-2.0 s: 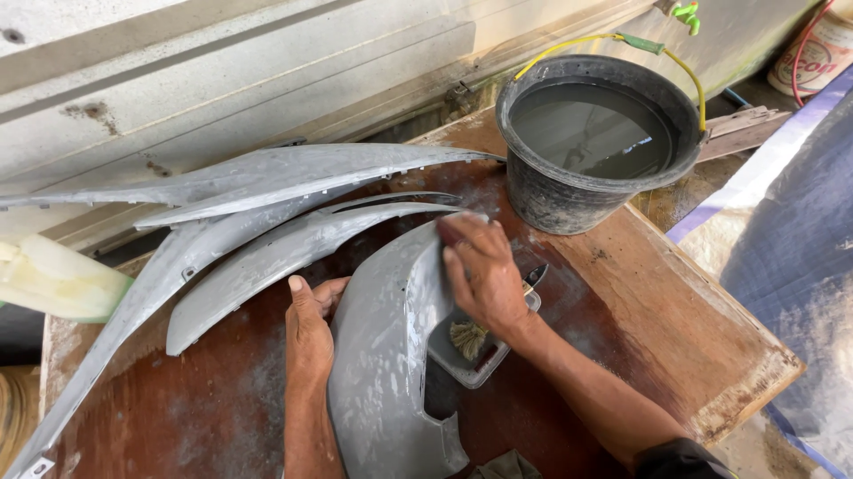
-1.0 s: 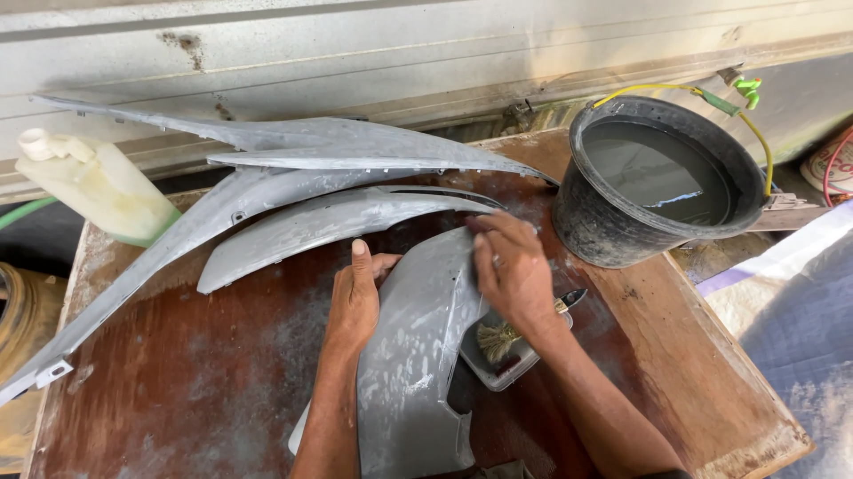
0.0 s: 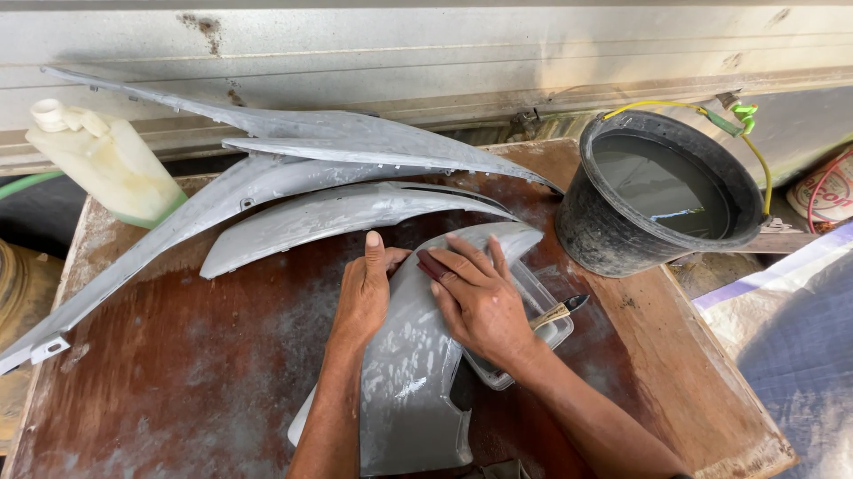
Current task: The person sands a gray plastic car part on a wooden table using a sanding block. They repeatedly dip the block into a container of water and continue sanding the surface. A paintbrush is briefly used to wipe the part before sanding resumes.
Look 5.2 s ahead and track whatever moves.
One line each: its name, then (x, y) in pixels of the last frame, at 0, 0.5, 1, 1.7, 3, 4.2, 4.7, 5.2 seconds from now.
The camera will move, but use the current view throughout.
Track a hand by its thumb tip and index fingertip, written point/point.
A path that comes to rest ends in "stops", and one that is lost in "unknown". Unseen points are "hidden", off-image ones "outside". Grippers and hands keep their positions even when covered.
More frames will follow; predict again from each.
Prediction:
dark red sanding block: (435, 266) (437, 282) (428, 317) (456, 274) (539, 267) hidden hidden hidden
paintbrush with black-tipped handle: (544, 319) (544, 319) (544, 319) (544, 319) (544, 319) (571, 257) (509, 187) (562, 184)
wide gray plastic body panel with notch: (416, 346) (413, 349) (404, 351) (405, 345) (427, 326) (448, 332) (433, 349) (434, 346)
left hand: (368, 235)/(417, 256) (369, 236)/(415, 252) (369, 236)/(412, 263) (365, 234)/(411, 250) (510, 304)/(504, 279) (558, 299)/(550, 263) (452, 262)/(429, 235) (455, 270)/(435, 239)
right hand: (434, 283)/(434, 281) (440, 297)/(440, 298) (430, 340)/(423, 331) (459, 291)/(449, 275) (534, 281)/(539, 280) (564, 264)/(578, 276) (503, 182)/(512, 187) (557, 183)/(563, 191)

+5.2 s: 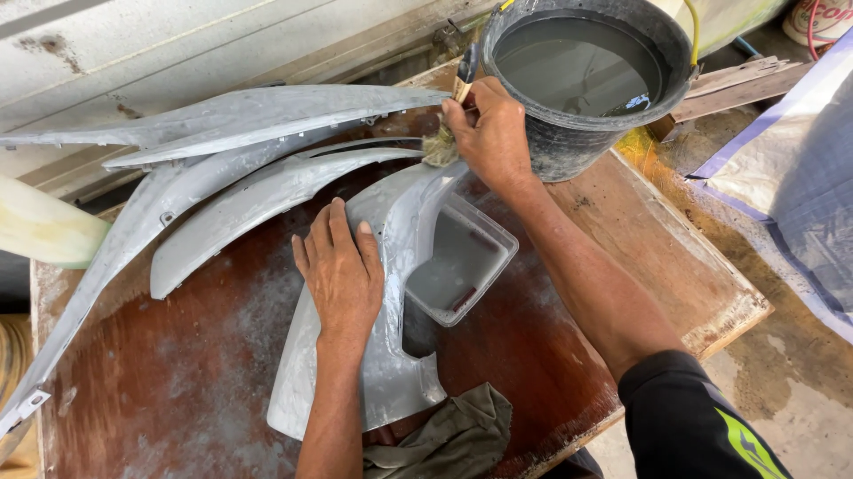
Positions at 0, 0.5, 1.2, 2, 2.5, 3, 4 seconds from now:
paintbrush with black-tipped handle: (456, 106) (440, 147) (446, 233) (362, 159) (340, 205) (436, 193) (399, 142)
wide gray plastic body panel with notch: (369, 306) (368, 305) (365, 304) (360, 318) (357, 321) (360, 313) (368, 316)
left hand: (366, 229)/(340, 203) (361, 223)/(339, 200) (359, 223)/(335, 200) (309, 268)/(314, 250) (300, 272)/(310, 260) (360, 252)/(334, 218) (404, 241)/(352, 200)
right hand: (450, 107)/(460, 114) (435, 144)/(439, 152) (431, 238)/(432, 227) (333, 174)/(345, 169) (314, 222)/(319, 213) (415, 205)/(414, 198) (378, 155)/(379, 154)

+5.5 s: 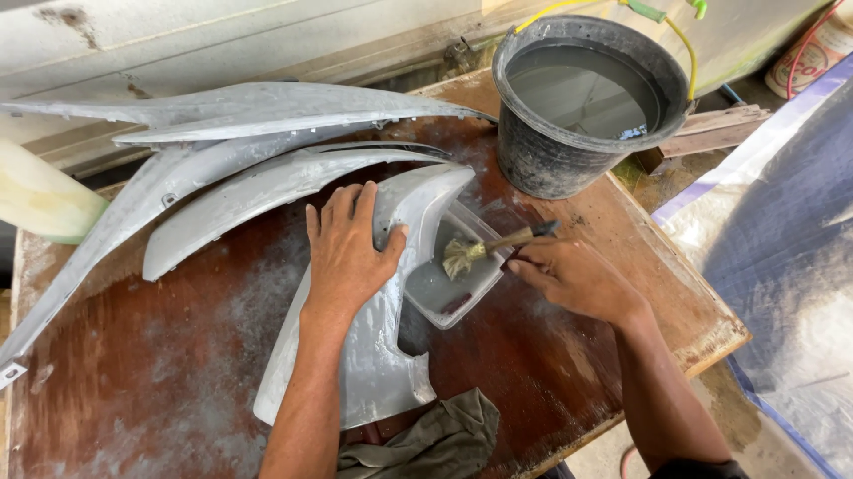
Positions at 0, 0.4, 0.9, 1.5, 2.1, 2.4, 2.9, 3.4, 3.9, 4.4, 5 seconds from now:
dark red sanding block: hidden (437, 207) (396, 208) (390, 162) (351, 186) (367, 174) (409, 158) (431, 154) (436, 156) (438, 157) (368, 180)
paintbrush with black-tipped handle: (498, 243) (515, 255) stops
left hand: (403, 233)/(372, 188) (371, 219)/(365, 194) (342, 214)/(344, 208) (327, 211)/(337, 211) (329, 228)/(311, 192) (324, 218)/(321, 199) (336, 209)/(343, 207) (332, 212)/(338, 214) (328, 212)/(336, 215) (326, 212)/(333, 217) (288, 209)/(316, 198)
right hand: (516, 266)/(533, 289) (434, 228)/(431, 218) (398, 224)/(404, 220) (386, 166)/(402, 181) (356, 193)/(360, 204) (367, 178)/(383, 194) (409, 163)/(432, 169) (431, 160)/(453, 165) (436, 159)/(453, 165) (441, 159)/(459, 169) (372, 182)/(385, 197)

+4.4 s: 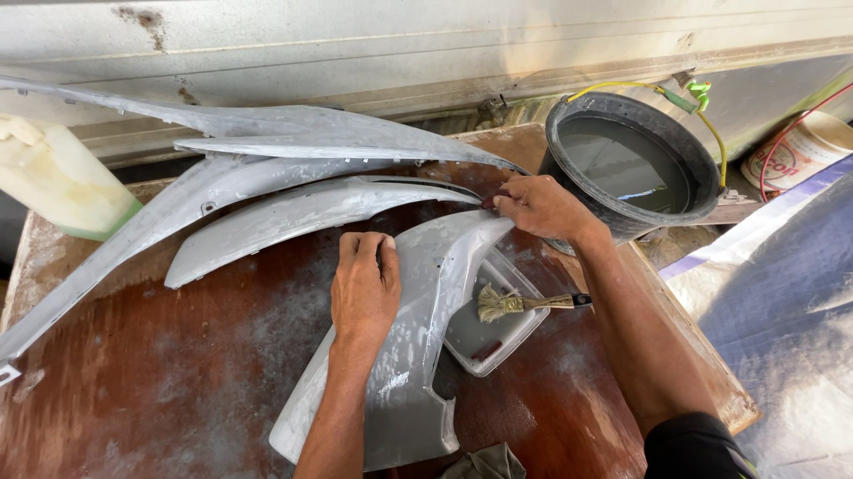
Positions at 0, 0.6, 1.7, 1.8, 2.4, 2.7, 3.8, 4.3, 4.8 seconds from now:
dark red sanding block: (492, 202) (426, 215) (390, 230) (381, 240) (466, 199) (500, 205) (454, 227) (439, 226) (425, 224)
left hand: (383, 242)/(386, 247) (354, 235)/(373, 227) (333, 239)/(334, 213) (335, 238)/(336, 212) (373, 237)/(385, 227) (397, 244)/(399, 240) (393, 245)/(400, 244) (388, 246)/(397, 246) (370, 252)/(378, 236)
right hand: (496, 204)/(510, 216) (430, 218)/(439, 233) (393, 237)/(407, 236) (384, 248)/(394, 251) (462, 211)/(483, 216) (501, 209)/(516, 218) (457, 240)/(454, 243) (444, 235)/(442, 245) (425, 239)/(432, 244)

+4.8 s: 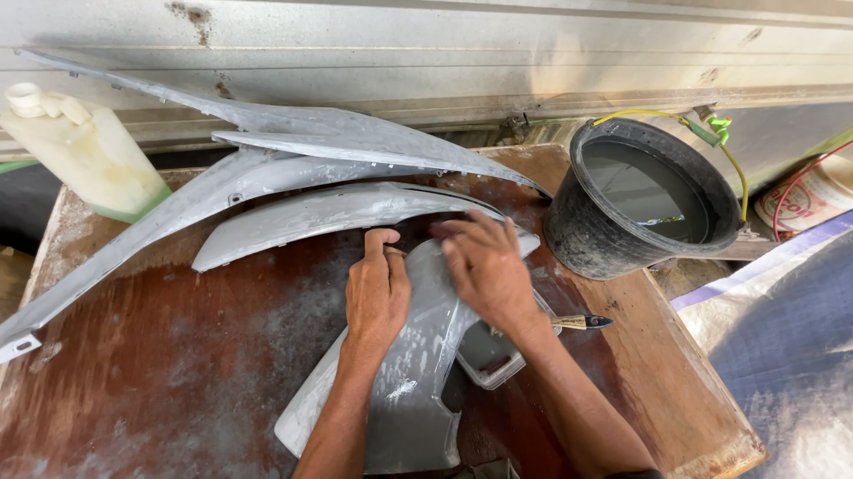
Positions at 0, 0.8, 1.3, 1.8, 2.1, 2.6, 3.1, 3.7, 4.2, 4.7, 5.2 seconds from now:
dark red sanding block: (443, 232) (517, 229) (517, 239) (522, 240) (521, 243) (530, 244) (533, 250) (521, 244) (509, 249) (487, 263) (476, 269)
wide gray plastic body panel with notch: (413, 346) (419, 344) (431, 335) (438, 321) (441, 323) (444, 319) (450, 319) (453, 319) (445, 323) (446, 326) (425, 339)
left hand: (386, 255)/(395, 240) (403, 240)/(418, 247) (436, 255)/(427, 237) (441, 262)/(422, 239) (486, 313)/(443, 237) (472, 308)/(447, 239) (465, 289)/(448, 241) (466, 289)/(446, 243) (469, 301)/(442, 240) (463, 283)/(441, 233) (430, 260)/(420, 232)
right hand: (442, 246)/(447, 252) (519, 240)/(511, 241) (514, 251)/(507, 252) (513, 262)/(510, 241) (514, 265)/(514, 242) (523, 268)/(526, 257) (523, 270)/(525, 268) (513, 272)/(517, 259) (504, 274)/(505, 250) (495, 282)/(485, 267) (480, 289)/(468, 274)

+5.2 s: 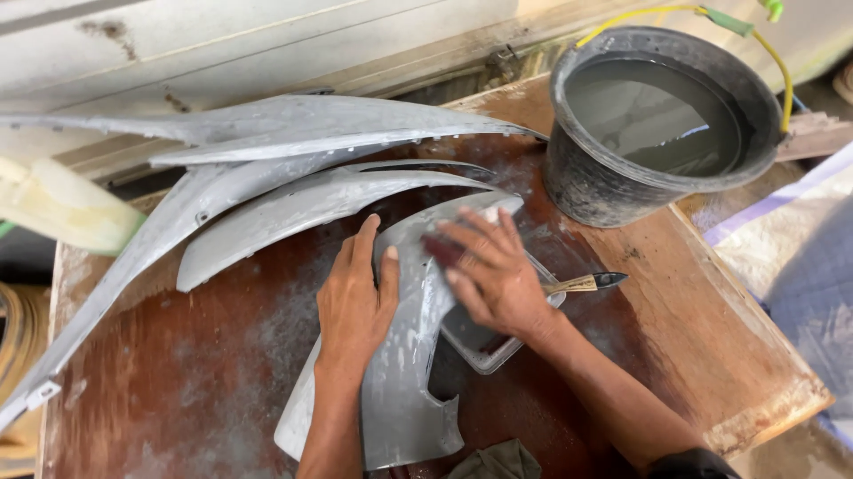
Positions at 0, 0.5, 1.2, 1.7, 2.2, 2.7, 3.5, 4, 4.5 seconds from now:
dark red sanding block: (441, 249) (413, 316) (422, 272) (400, 271) (387, 274) (370, 261) (373, 229) (376, 227) (391, 215)
wide gray plastic body panel with notch: (395, 333) (381, 343) (378, 344) (367, 351) stops
left hand: (387, 249)/(375, 219) (360, 243)/(377, 262) (315, 234)/(357, 282) (295, 233)/(361, 275) (296, 235)/(367, 269) (292, 238)/(369, 252) (273, 245)/(344, 225) (281, 242)/(347, 223) (275, 244)/(344, 224)
right hand: (446, 271)/(435, 254) (420, 337)/(407, 318) (425, 294)/(414, 269) (395, 300)/(391, 277) (384, 305)/(387, 280) (373, 283)/(376, 274) (370, 245)/(385, 244) (376, 242)/(390, 245) (391, 230)/(403, 237)

